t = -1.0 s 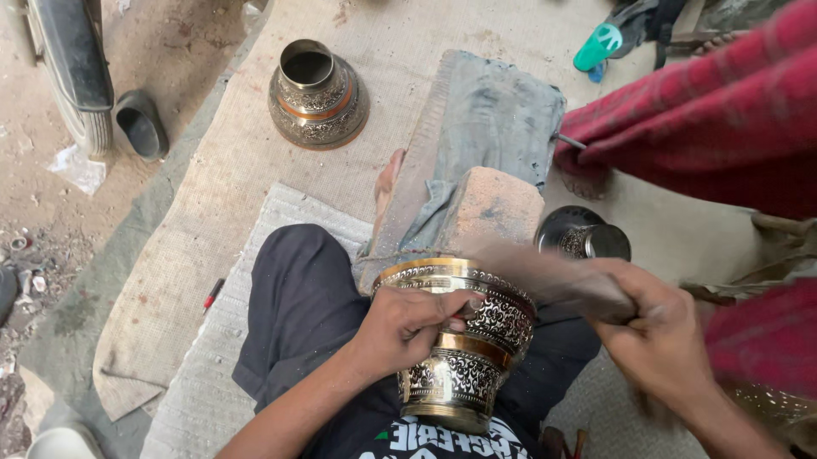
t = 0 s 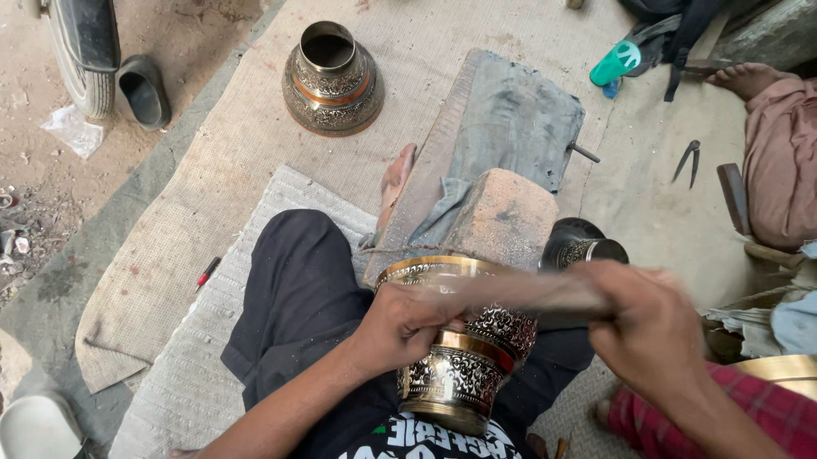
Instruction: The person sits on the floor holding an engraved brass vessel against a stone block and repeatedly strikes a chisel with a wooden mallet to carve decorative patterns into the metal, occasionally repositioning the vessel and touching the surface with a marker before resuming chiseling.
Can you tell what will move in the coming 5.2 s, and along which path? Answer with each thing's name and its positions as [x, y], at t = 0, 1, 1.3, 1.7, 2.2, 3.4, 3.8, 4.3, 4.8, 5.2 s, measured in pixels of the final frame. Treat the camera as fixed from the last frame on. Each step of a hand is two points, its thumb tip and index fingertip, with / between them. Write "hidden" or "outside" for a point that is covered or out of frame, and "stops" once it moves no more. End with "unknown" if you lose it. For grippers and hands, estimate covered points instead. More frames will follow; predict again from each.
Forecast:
engraved brass vessel with copper band: [457, 342] [462, 341] [458, 342] [459, 342] [463, 341] [468, 344] [471, 341] [471, 339] [451, 325] [451, 300]
flat wooden mallet: [536, 296] [522, 277] [548, 241] [534, 243] [539, 220] [505, 283] [526, 227] [524, 279] [594, 344] hidden
small metal chisel: hidden [455, 312] [448, 303] [441, 300] [438, 304] hidden [425, 307] [426, 307] [293, 257] [298, 243]
left hand: [437, 317]/[476, 301] [432, 313]/[457, 307] [424, 313]/[453, 301] [425, 311]/[451, 290] [417, 314]/[446, 296] [414, 315]/[439, 293] [412, 316]/[440, 301] [408, 317]/[435, 299] [313, 260]/[300, 230] [324, 245]/[309, 211]
right hand: [585, 304]/[577, 271] [566, 294]/[552, 266] [558, 293]/[542, 264] [563, 284]/[539, 257] [548, 284]/[534, 258] [567, 283]/[533, 241] [553, 284]/[535, 254] [564, 303]/[554, 266] [559, 360]/[589, 348] [439, 406]/[385, 390]

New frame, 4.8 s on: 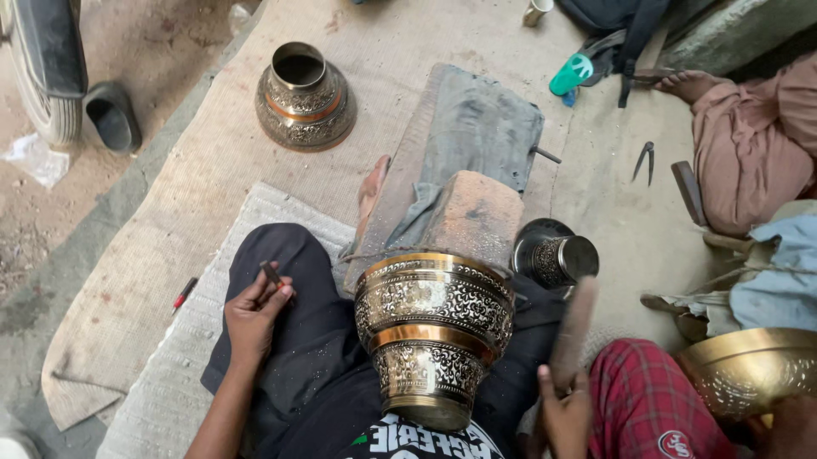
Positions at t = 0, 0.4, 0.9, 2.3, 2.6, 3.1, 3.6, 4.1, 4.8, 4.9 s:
engraved brass vessel with copper band: [434, 334] [430, 307] [431, 296] [585, 226] [575, 203] [566, 184] stops
flat wooden mallet: [571, 342] hidden hidden [487, 362] stops
small metal chisel: [272, 275] [276, 261] [277, 259] [269, 271] [268, 275] [261, 286] [285, 278] [384, 272] [353, 216] [382, 207]
pinkish stone block: [477, 221] [477, 221] [477, 221] [477, 221] [477, 221] [477, 221] [477, 221] [477, 221] [478, 246] [467, 246]
thin brown rope: [421, 250] [421, 250] [421, 250] [421, 250] [421, 250] [421, 250] [421, 250] [459, 272] [421, 328] [421, 328]
left hand: [292, 277]/[278, 248] [302, 261]/[286, 229] [300, 258]/[280, 228] [292, 266]/[276, 238] [294, 268]/[279, 237] [289, 280]/[271, 251] [297, 280]/[296, 262] [401, 271]/[392, 270] [380, 233]/[366, 227] [404, 217]/[396, 210]
right hand: [539, 360]/[567, 345] [423, 411]/[369, 398] [428, 382]/[381, 359] [606, 180]/[676, 187] [583, 151]/[656, 150] [556, 150]/[584, 138] [474, 232]/[481, 209] [502, 281]/[513, 258] [482, 223]/[532, 193] [477, 209]/[511, 195]

